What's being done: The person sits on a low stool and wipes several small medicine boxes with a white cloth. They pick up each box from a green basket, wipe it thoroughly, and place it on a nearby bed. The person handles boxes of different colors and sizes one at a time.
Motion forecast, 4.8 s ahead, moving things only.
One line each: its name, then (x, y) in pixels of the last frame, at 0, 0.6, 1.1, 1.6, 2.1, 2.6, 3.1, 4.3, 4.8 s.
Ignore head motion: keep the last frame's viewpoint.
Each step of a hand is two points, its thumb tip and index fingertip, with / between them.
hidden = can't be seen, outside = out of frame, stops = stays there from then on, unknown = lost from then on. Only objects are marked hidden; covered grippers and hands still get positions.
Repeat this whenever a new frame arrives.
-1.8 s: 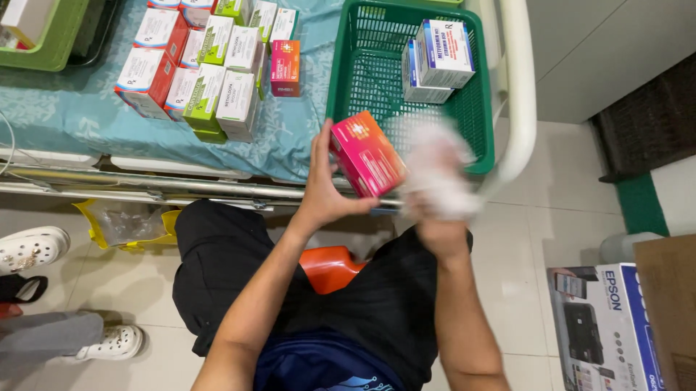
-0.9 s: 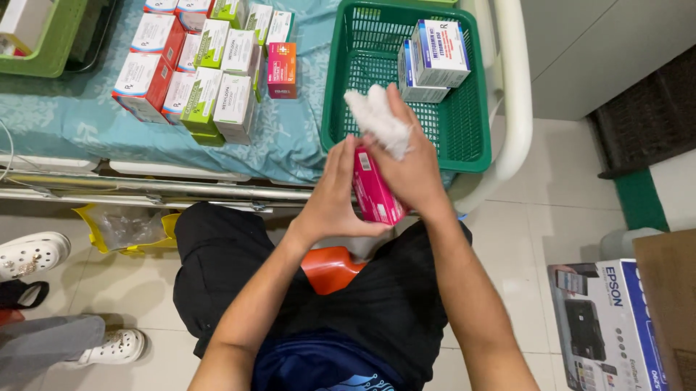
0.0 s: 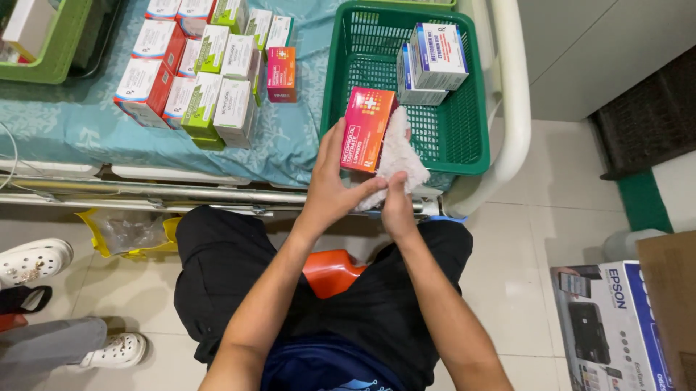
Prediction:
pink and orange medicine box: (368, 130) (383, 165) (402, 163) (406, 187) (257, 138) (279, 128) (280, 121) (275, 115) (275, 115)
white cloth: (398, 157) (437, 123) (401, 113) (426, 145) (379, 230) (331, 274) (334, 268) (320, 258) (328, 263)
left hand: (388, 183)/(342, 117) (381, 213)/(361, 142) (399, 215)/(374, 145) (396, 236)/(376, 169) (283, 168)/(237, 138) (297, 157)/(268, 128) (294, 150)/(270, 122) (334, 110)/(330, 101) (320, 128)/(329, 125)
right hand: (402, 165)/(389, 150) (444, 141)/(416, 131) (453, 150)/(404, 133) (450, 165)/(410, 152) (421, 195)/(376, 199) (341, 241)/(331, 257) (346, 245)/(328, 254) (308, 262)/(308, 237) (323, 248)/(316, 235)

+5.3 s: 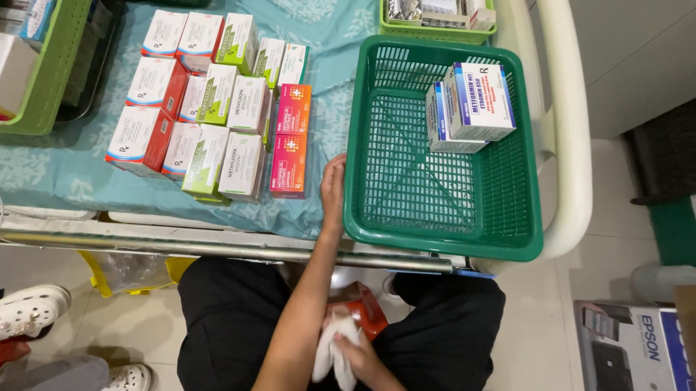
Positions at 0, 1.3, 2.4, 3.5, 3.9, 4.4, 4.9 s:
white cloth: (336, 350) (336, 352) (359, 338) (387, 302) (416, 322) (484, 284) (449, 273)
white and blue Metformin box: (480, 101) (480, 101) (480, 101) (460, 112) (379, 289) (419, 317) (403, 301)
left hand: (339, 167)/(351, 160) (347, 173)/(356, 171) (407, 102)/(407, 103) (427, 115)/(411, 82) (333, 272)/(334, 218) (358, 325)/(380, 246) (357, 284)/(395, 272)
right hand: (339, 339)/(329, 326) (338, 351)/(330, 333) (367, 316)/(365, 320) (408, 290)/(388, 284) (447, 299)/(427, 290) (458, 303)/(492, 270) (401, 303)/(427, 260)

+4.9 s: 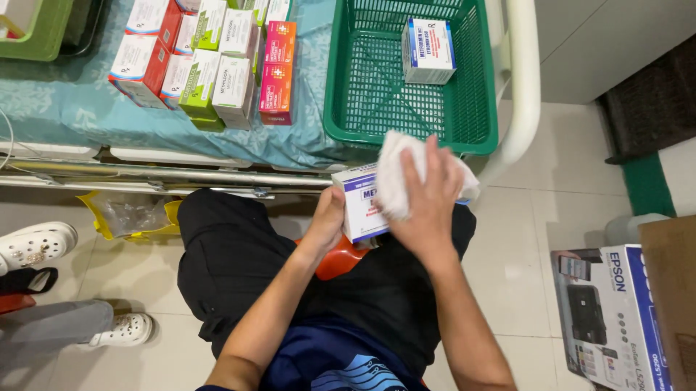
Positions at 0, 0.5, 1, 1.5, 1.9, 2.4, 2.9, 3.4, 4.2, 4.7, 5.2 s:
white cloth: (408, 172) (388, 139) (366, 151) (368, 140) (421, 111) (366, 137) (387, 133) (425, 98) (432, 128) (396, 167) (447, 125)
white and blue Metformin box: (372, 200) (358, 171) (363, 192) (360, 184) (364, 167) (358, 179) (346, 138) (358, 136) (393, 98) (364, 102) (376, 138)
left hand: (332, 184)/(368, 188) (313, 144)/(347, 151) (339, 158)/(348, 170) (320, 143)/(342, 172) (313, 136)/(342, 162) (316, 137)/(338, 168) (286, 128)/(327, 133) (288, 154)/(331, 165) (380, 141)/(355, 101) (349, 132)/(357, 108) (337, 165)/(359, 139)
right hand: (371, 206)/(388, 157) (366, 171)/(386, 129) (347, 171)/(361, 149) (355, 154)/(379, 135) (416, 118)/(436, 91) (345, 156)/(356, 119) (366, 157)/(383, 121) (423, 110)/(402, 109) (398, 140)/(454, 111) (360, 184)/(396, 175) (469, 160)/(438, 129)

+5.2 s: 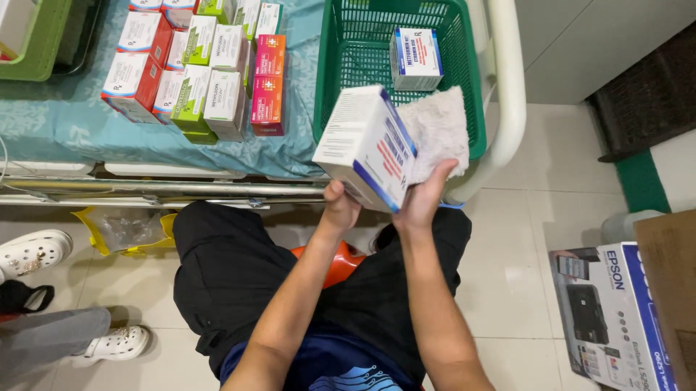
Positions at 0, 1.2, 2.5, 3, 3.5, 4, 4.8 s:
white cloth: (437, 133) (374, 116) (407, 102) (373, 208) (387, 169) (362, 183) (370, 159)
white and blue Metformin box: (368, 148) (374, 187) (365, 152) (361, 143) (351, 191) (330, 143) (310, 118)
left hand: (331, 176)/(352, 149) (343, 159)/(368, 172) (345, 157)/(337, 128) (334, 158)/(335, 123) (352, 198)/(360, 148) (313, 160)/(330, 147) (271, 137)/(291, 116)
right hand: (461, 167)/(429, 136) (361, 160)/(369, 116) (408, 145)/(421, 86) (348, 240)/(380, 198) (368, 209)/(386, 161) (335, 218)/(364, 156) (343, 176)/(360, 157)

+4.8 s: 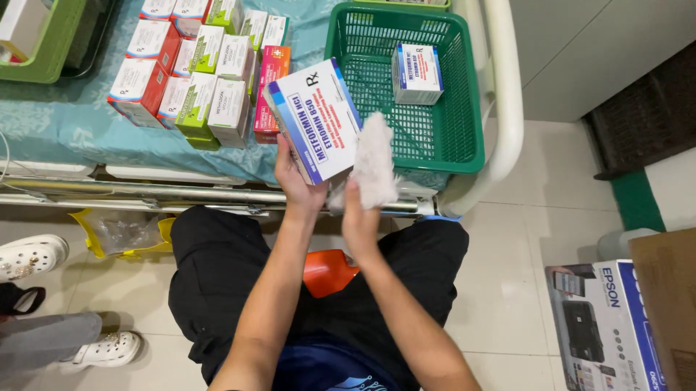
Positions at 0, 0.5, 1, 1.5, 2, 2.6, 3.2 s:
white cloth: (373, 163) (361, 210) (420, 211) (370, 249) (336, 274) (327, 269) (323, 262)
white and blue Metformin box: (315, 122) (318, 131) (367, 200) (361, 196) (286, 29) (303, 12) (303, 10)
left hand: (277, 139)/(297, 120) (273, 143)/(297, 128) (315, 166)/(330, 159) (334, 230)/(309, 184) (295, 72)/(255, 50) (309, 45)/(290, 32) (395, 33)/(385, 32)
right hand: (346, 178)/(363, 161) (389, 212)/(382, 199) (398, 212)/(391, 195) (412, 218)/(384, 200) (342, 264)/(338, 263) (331, 264)/(329, 266) (324, 257)/(320, 259)

